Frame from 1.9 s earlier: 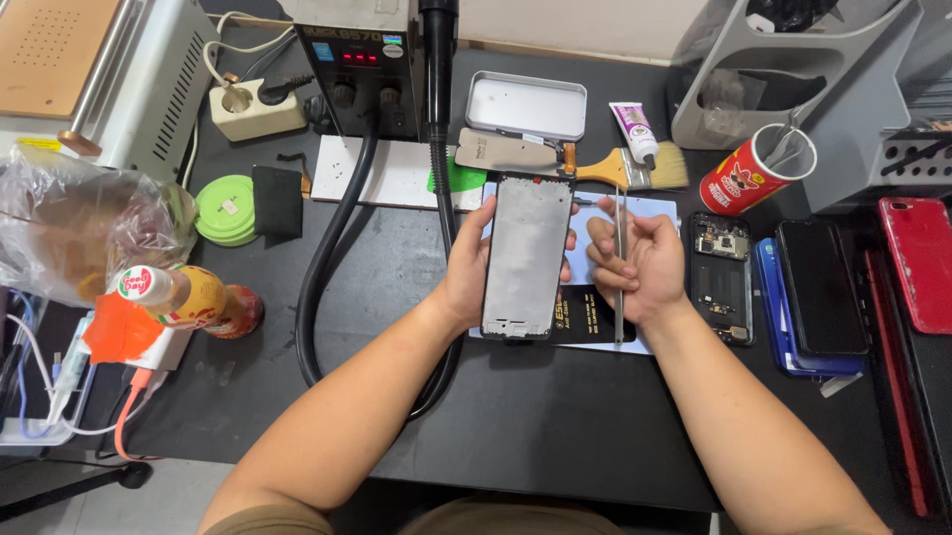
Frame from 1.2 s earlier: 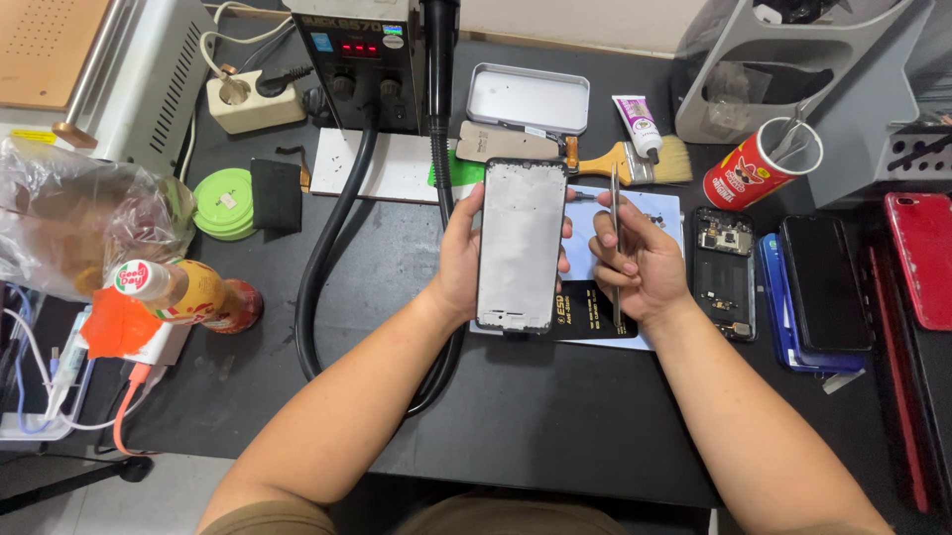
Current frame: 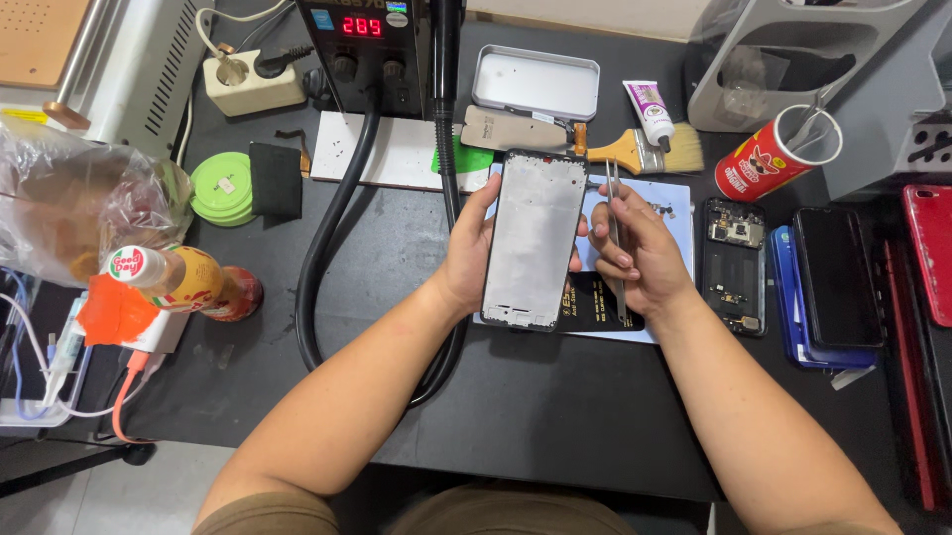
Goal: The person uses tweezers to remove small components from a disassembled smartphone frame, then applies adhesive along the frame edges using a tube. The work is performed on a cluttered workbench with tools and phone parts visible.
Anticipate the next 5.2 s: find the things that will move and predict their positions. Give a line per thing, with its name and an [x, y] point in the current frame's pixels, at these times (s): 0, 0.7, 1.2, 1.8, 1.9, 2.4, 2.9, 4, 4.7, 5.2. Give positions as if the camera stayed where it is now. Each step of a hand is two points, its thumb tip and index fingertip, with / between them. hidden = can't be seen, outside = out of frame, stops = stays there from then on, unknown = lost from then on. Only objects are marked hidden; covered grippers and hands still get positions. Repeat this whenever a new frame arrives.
silver and black smartphone frame: [533, 241] [542, 270] stops
metal tweezers: [616, 242] [614, 275] stops
left hand: [492, 175]/[576, 194] [545, 201]/[587, 241] [546, 199]/[587, 244] [549, 201]/[586, 252] [547, 200]/[586, 250] [548, 200]/[589, 248] [554, 206]/[588, 257] stops
right hand: [621, 200]/[603, 195] [588, 232]/[589, 226] [586, 234]/[589, 226] [587, 229]/[591, 228] [587, 229]/[592, 229] [586, 229]/[591, 229] [589, 225]/[592, 230] stops

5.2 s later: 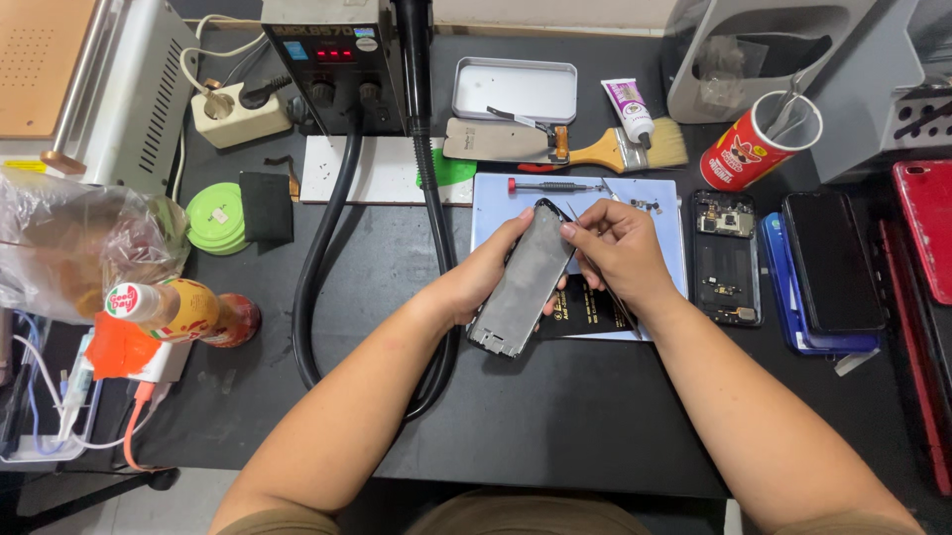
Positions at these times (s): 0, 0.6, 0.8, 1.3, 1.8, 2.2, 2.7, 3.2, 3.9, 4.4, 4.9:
silver and black smartphone frame: [525, 279] [524, 280] [524, 280] [529, 285] [525, 285] [520, 276] [529, 293] [526, 298] [499, 260] stops
metal tweezers: [605, 276] [606, 275] [604, 275] [603, 273] [603, 275] [612, 279] [612, 261] [612, 270] [615, 257] stops
left hand: [527, 210]/[566, 259] [525, 207]/[568, 255] [525, 209]/[567, 255] [536, 214]/[572, 263] [531, 213]/[572, 262] [513, 203]/[568, 239] [531, 220]/[579, 266] [536, 225]/[576, 276] [469, 177]/[566, 209] stops
right hand: [567, 230]/[581, 234] [572, 231]/[580, 235] [569, 232]/[579, 235] [570, 230]/[580, 234] [566, 230]/[575, 236] [584, 225]/[592, 232] [584, 217]/[577, 216] [566, 228]/[576, 240] [616, 207]/[595, 220] [614, 204]/[582, 210] [601, 210]/[575, 218]

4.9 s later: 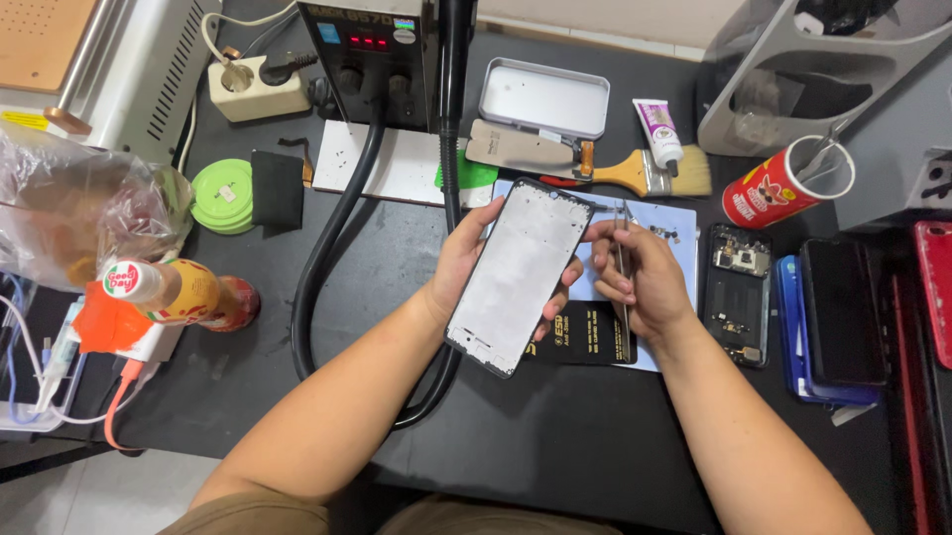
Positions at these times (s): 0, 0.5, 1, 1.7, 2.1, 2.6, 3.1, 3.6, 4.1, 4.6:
silver and black smartphone frame: [519, 278] [522, 264] [510, 256] [504, 259] [504, 260] [504, 252] [504, 250] stops
left hand: [501, 193]/[594, 233] [484, 197]/[571, 210] [463, 184]/[559, 196] [452, 199]/[534, 196] [444, 196]/[532, 192] [441, 195]/[530, 185] [440, 197]/[528, 184] [438, 197]/[528, 183] [433, 197]/[517, 178] [430, 201]/[516, 180]
right hand: [621, 234]/[594, 239] [622, 229]/[594, 233] [621, 233]/[592, 236] [616, 235]/[588, 238] [612, 236]/[584, 226] [609, 243]/[580, 221] [605, 242]/[577, 223] stops

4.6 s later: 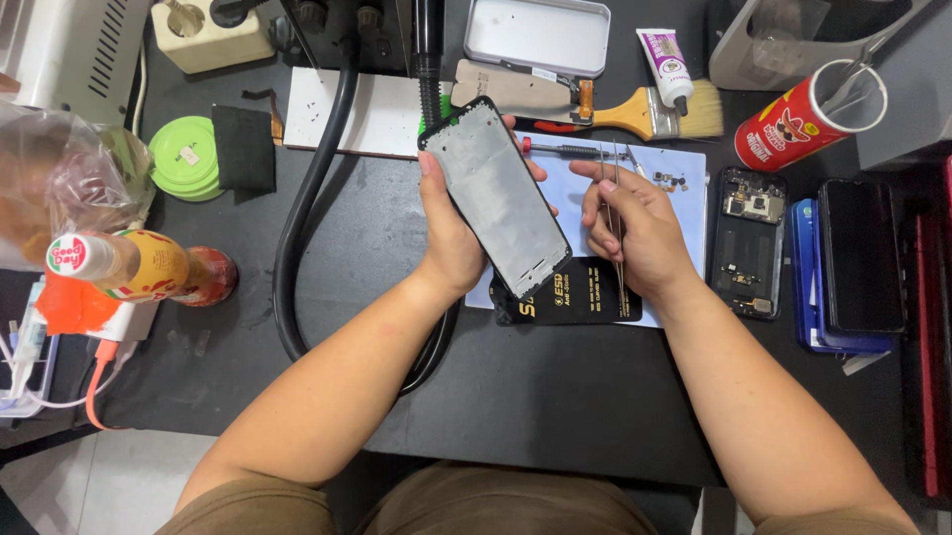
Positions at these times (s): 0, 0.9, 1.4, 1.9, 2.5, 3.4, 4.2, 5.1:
silver and black smartphone frame: [495, 198] [498, 199] [524, 210] [516, 212] [506, 207] [502, 207] [512, 213] [563, 225]
metal tweezers: [617, 229] [615, 229] [616, 231] [617, 234] [620, 235] [620, 239] [615, 240] [677, 302]
left hand: [413, 151]/[511, 121] [419, 153]/[507, 124] [477, 187]/[531, 148] [458, 171]/[526, 148] [434, 161]/[510, 140] [433, 153]/[511, 138] [453, 172]/[526, 146] [529, 236]/[505, 173]
right hand: [606, 182]/[575, 169] [581, 204]/[570, 174] [564, 229]/[571, 177] [567, 227]/[577, 175] [578, 223]/[583, 180] [565, 223]/[595, 218] [562, 222]/[575, 202] [629, 288]/[652, 251]

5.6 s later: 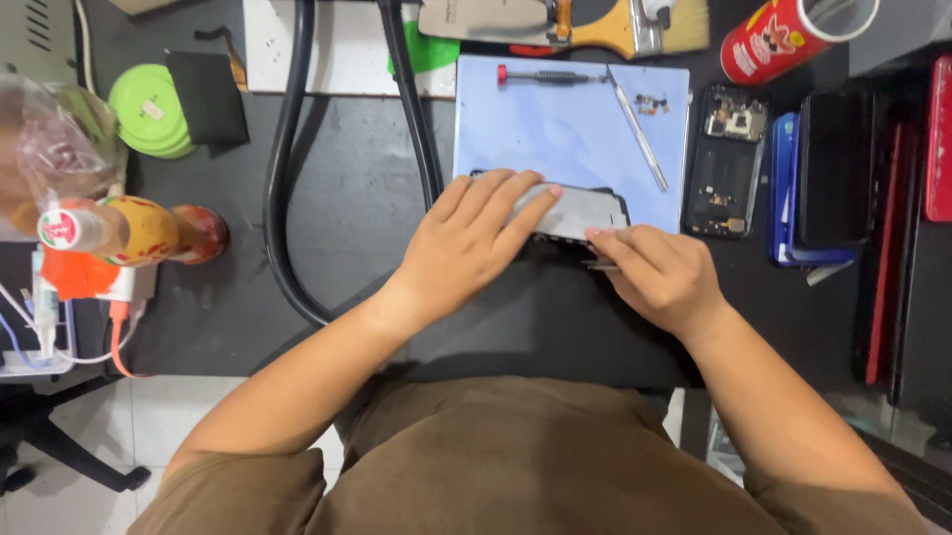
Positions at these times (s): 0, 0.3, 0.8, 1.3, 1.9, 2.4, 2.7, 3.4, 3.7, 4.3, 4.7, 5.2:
silver and black smartphone frame: [547, 208] [533, 216] [524, 219] stops
metal tweezers: [654, 270] [635, 276] [667, 234] [669, 202] [664, 205] [655, 203] [655, 202] [664, 202] [668, 199] [672, 198] [657, 199] [666, 200]
left hand: [512, 227]/[553, 178] [536, 243]/[565, 202] [527, 251]/[550, 218] [526, 249]/[551, 218] [523, 249]/[550, 220] stops
right hand: [602, 243]/[596, 231] [583, 248]/[580, 237] [603, 216]/[581, 190] [632, 212]/[599, 201] [628, 220]/[597, 205] [609, 224]/[585, 206] [607, 221]/[583, 204] [617, 221]/[587, 204] [622, 216]/[592, 205] [621, 215]/[594, 204] [610, 215]/[583, 204] [614, 214]/[594, 207]

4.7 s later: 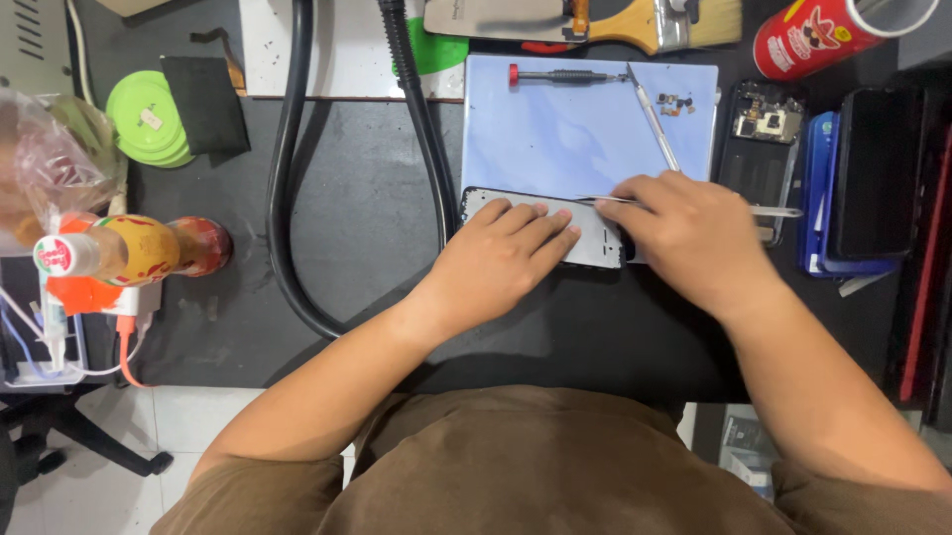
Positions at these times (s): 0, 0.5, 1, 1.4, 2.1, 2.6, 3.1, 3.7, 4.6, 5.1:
metal tweezers: [689, 205] [698, 207] [684, 199] [646, 185] [660, 174] [650, 175] [648, 167] [649, 168] [638, 184] [635, 182]
right hand: [635, 220]/[607, 208] [640, 219]/[619, 212] [604, 210]/[610, 186] [593, 197]/[598, 155] [582, 193]/[619, 148] [574, 196]/[615, 160] [566, 190]/[606, 156] [568, 193]/[606, 172] [566, 198]/[597, 186] [562, 193]/[595, 182]

